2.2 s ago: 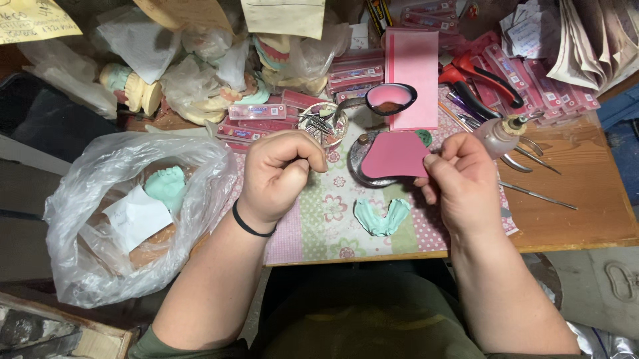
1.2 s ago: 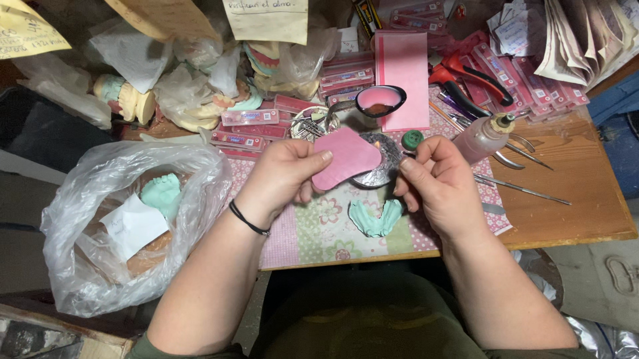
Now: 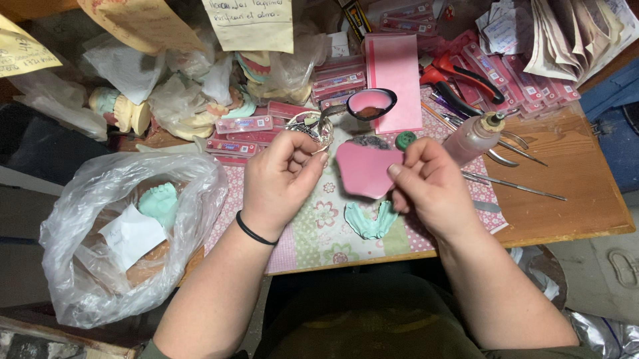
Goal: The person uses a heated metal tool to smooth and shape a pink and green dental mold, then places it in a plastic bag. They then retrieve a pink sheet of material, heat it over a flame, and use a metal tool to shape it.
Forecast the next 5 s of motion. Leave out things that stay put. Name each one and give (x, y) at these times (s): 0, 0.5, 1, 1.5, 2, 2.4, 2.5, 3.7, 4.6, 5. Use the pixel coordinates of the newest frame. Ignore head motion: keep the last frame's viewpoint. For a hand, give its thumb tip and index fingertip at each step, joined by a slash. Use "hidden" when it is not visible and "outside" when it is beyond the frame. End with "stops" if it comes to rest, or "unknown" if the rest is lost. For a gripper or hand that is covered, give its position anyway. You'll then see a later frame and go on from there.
pink wax sheet: (367, 170) (378, 161) (341, 167) (350, 176) (385, 152) (388, 148) (369, 164) (357, 164) (387, 156) (371, 166)
left hand: (322, 156)/(315, 150) (322, 151)/(315, 165) (312, 149)/(316, 163) (325, 156)/(326, 168) (349, 186)/(341, 168) (328, 163)/(306, 163) (328, 160)/(306, 160) (329, 165)/(331, 175) (324, 161)/(317, 157) (325, 155)/(316, 161)
right hand: (391, 171)/(408, 163) (401, 160)/(414, 156) (394, 163)/(408, 160) (395, 164)/(410, 162) (410, 162)/(425, 158) (409, 158)/(426, 155) (392, 171)/(407, 166) (403, 156)/(404, 162) (410, 156)/(426, 153) (396, 165)/(412, 160)

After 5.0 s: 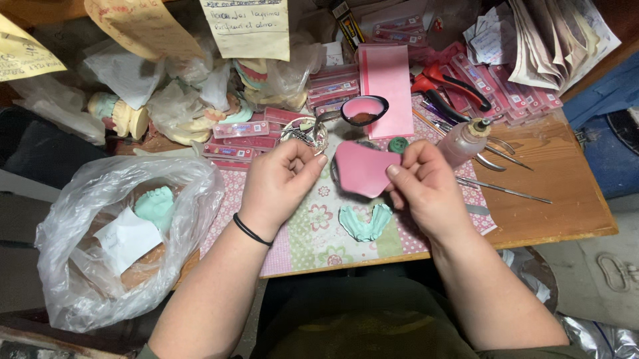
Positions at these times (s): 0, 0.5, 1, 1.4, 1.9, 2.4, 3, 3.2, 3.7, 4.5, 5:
pink wax sheet: (365, 170) (337, 170) (354, 173) (373, 158) (377, 153) (361, 164) (340, 156) (355, 159) (376, 160) (351, 168) (381, 166)
left hand: (321, 158)/(312, 164) (310, 152)/(311, 162) (324, 162)/(324, 162) (333, 182)/(337, 171) (320, 164)/(298, 165) (335, 168)/(335, 183) (313, 159)/(315, 172) (326, 173)/(326, 177) (318, 170)/(320, 159) (318, 166)/(316, 155) (344, 177)/(347, 176)
right hand: (389, 169)/(405, 164) (392, 164)/(407, 161) (399, 166)/(406, 164) (401, 165)/(415, 160) (400, 164)/(416, 161) (385, 173)/(402, 167) (397, 162)/(409, 162) (402, 159)/(398, 163) (406, 159)/(420, 152) (380, 169)/(383, 148) (417, 163)/(416, 164)

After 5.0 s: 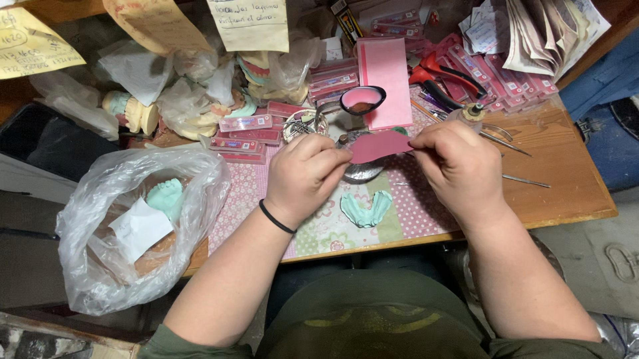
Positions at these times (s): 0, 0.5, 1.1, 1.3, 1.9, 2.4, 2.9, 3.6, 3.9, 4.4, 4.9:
pink wax sheet: (379, 147) (348, 137) (367, 151) (382, 145) (345, 138) (350, 155) (349, 144) (381, 142) (367, 137) (368, 198) (365, 209)
left hand: (344, 158)/(347, 157) (315, 142)/(316, 145) (333, 157)/(333, 158) (347, 157)/(347, 157) (309, 140)/(313, 141) (321, 146)/(316, 127) (319, 142)/(326, 126) (348, 156)/(349, 155) (331, 149)/(333, 149) (331, 192)/(332, 187) (337, 200)/(334, 193)
right hand: (415, 144)/(414, 144) (385, 146)/(383, 148) (412, 154)/(406, 152) (428, 145)/(422, 144) (382, 148)/(379, 146) (380, 147)/(406, 131) (377, 145)/(378, 131) (426, 134)/(418, 129) (412, 137)/(404, 135) (403, 187)/(402, 172) (392, 195)/(395, 187)

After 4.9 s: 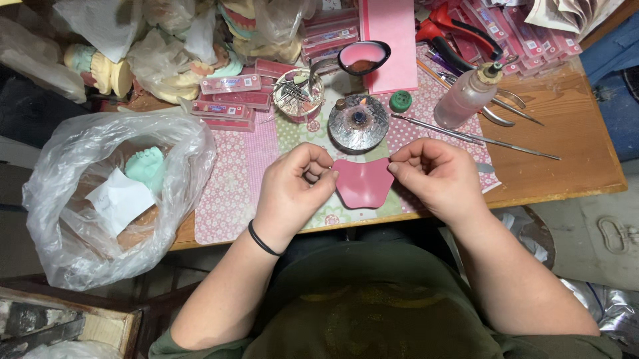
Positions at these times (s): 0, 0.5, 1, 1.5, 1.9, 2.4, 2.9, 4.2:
left hand: (333, 174)/(329, 166) (335, 175)/(331, 171) (333, 174)/(331, 171) (352, 175)/(339, 162) (350, 173)/(340, 165) (343, 172)/(337, 148) (356, 194)/(355, 188) (363, 199)/(342, 167)
right hand: (392, 169)/(396, 159) (385, 167)/(399, 156) (386, 167)/(400, 159) (375, 170)/(389, 153) (374, 173)/(383, 161) (377, 169)/(391, 149) (368, 204)/(367, 187) (394, 189)/(397, 157)

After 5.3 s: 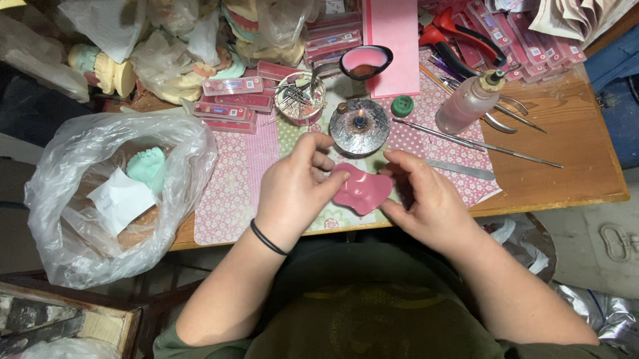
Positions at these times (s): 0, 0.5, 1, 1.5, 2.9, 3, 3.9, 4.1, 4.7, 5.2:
pink wax sheet: (361, 188) (325, 179) (308, 176) stops
mint green dental cast: hidden hidden (324, 173) (308, 205) stops
flat metal wax knife: (452, 168) (452, 168) (410, 159) (410, 170) (318, 204) (320, 205) (333, 208) (342, 213) (333, 203) (340, 205)
left hand: (341, 179)/(329, 146) (302, 176)/(279, 148) (293, 177)/(274, 147) (292, 179)/(279, 148) (303, 174)/(292, 144) (302, 173)/(291, 145) (310, 174)/(295, 146) (310, 176)/(294, 147) (306, 170)/(292, 146) (304, 171)/(293, 148)
right hand: (383, 204)/(387, 154) (333, 208)/(346, 159) (433, 173)/(430, 159) (450, 183)/(435, 167) (328, 196)/(327, 196) (330, 197)/(329, 197) (333, 200)/(334, 203) (342, 206)/(342, 209) (336, 200)/(329, 196) (338, 202)/(333, 200)

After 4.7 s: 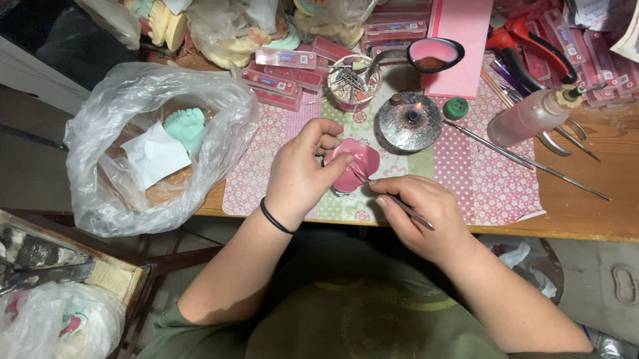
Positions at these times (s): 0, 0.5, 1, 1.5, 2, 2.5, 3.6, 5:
pink wax sheet: (352, 165) (353, 165) (352, 165) (352, 164) (352, 164) (349, 169) (354, 179) (375, 198)
mint green dental cast: (344, 192) (344, 193) (345, 193) (344, 192) (343, 192) (343, 197) hidden (383, 170)
flat metal wax knife: (393, 197) (396, 200) (393, 199) (394, 202) (414, 208) (461, 173) (485, 169) (485, 169)
left hand: (348, 159)/(338, 132) (346, 159)/(339, 134) (346, 159)/(339, 133) (346, 160)/(339, 134) (345, 161)/(338, 134) (341, 166)/(333, 134) (348, 171)/(340, 164) (367, 191)/(375, 193)
right hand: (379, 195)/(372, 189) (381, 196)/(375, 194) (378, 195)/(372, 193) (378, 198)/(374, 196) (393, 200)/(387, 197) (484, 188)/(469, 185) (365, 173)/(379, 161) (380, 184)/(381, 166)

